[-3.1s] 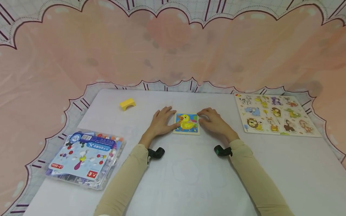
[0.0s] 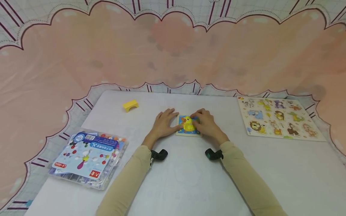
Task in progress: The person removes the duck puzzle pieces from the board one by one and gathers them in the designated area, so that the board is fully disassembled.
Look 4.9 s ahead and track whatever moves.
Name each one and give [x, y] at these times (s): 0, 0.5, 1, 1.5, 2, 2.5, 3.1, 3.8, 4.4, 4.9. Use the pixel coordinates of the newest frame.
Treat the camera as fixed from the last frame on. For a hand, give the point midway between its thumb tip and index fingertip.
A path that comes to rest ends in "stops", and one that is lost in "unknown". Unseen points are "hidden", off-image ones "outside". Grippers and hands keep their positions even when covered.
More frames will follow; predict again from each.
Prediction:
right hand: [188, 120] [178, 120] [177, 121] [179, 123] [179, 120] [177, 120] [176, 123] [175, 123] [176, 121] [178, 118]

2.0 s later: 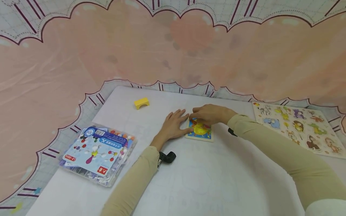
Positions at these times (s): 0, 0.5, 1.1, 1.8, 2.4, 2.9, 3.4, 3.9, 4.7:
blue corner puzzle piece with duck beak: [192, 121] [192, 121] [192, 121] [192, 121] [194, 120] [196, 119] [198, 119] [205, 121] [232, 118]
right hand: [190, 122] [188, 121] [186, 124] [186, 125] [187, 122] [189, 120] [192, 119] [198, 121] [226, 118]

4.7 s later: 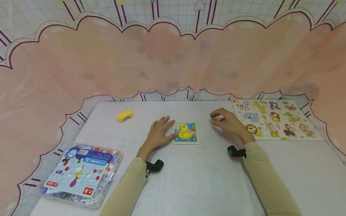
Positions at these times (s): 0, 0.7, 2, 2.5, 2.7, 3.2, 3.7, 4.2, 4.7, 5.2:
blue corner puzzle piece with duck beak: [213, 118] [214, 122] [205, 127] stops
right hand: [207, 119] [210, 122] [200, 127] [200, 127] [200, 127] [197, 125] [176, 127] [177, 127] [176, 127] [179, 123]

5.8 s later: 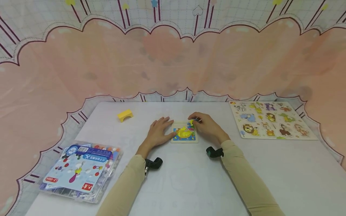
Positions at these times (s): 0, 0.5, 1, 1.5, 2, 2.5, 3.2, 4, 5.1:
puzzle piece with yellow duck head: [192, 122] [199, 121] [205, 122] [210, 124] [211, 124] [211, 125] [215, 125] stops
right hand: [187, 121] [195, 119] [201, 119] [206, 121] [208, 122] [207, 122] [207, 119] [201, 121] [188, 124]

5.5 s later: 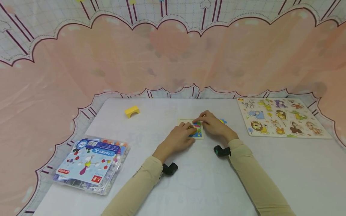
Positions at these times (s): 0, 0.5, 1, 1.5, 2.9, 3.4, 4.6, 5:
blue corner puzzle piece with green patch: [197, 124] [197, 124] [196, 123] [198, 121] [214, 121] [220, 120] [228, 122] [228, 122]
right hand: [195, 122] [193, 122] [192, 122] [194, 118] [212, 117] [217, 117] [226, 118] [226, 118]

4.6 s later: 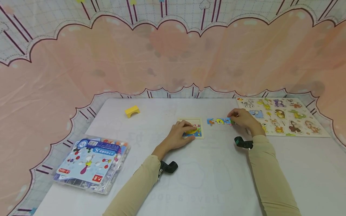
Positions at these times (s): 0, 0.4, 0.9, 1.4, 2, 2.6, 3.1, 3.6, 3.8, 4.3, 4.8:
puzzle piece with yellow duck chest: hidden hidden hidden [183, 128] [183, 128] [183, 128] [183, 127] [185, 128] [186, 127] [193, 125] [198, 123]
left hand: [192, 134] [192, 133] [191, 132] [185, 124] [180, 126] stops
right hand: [225, 117] [225, 118] [224, 116] [207, 118] [187, 124] [183, 127] [183, 127] [184, 127] [185, 126] [191, 124] [196, 122]

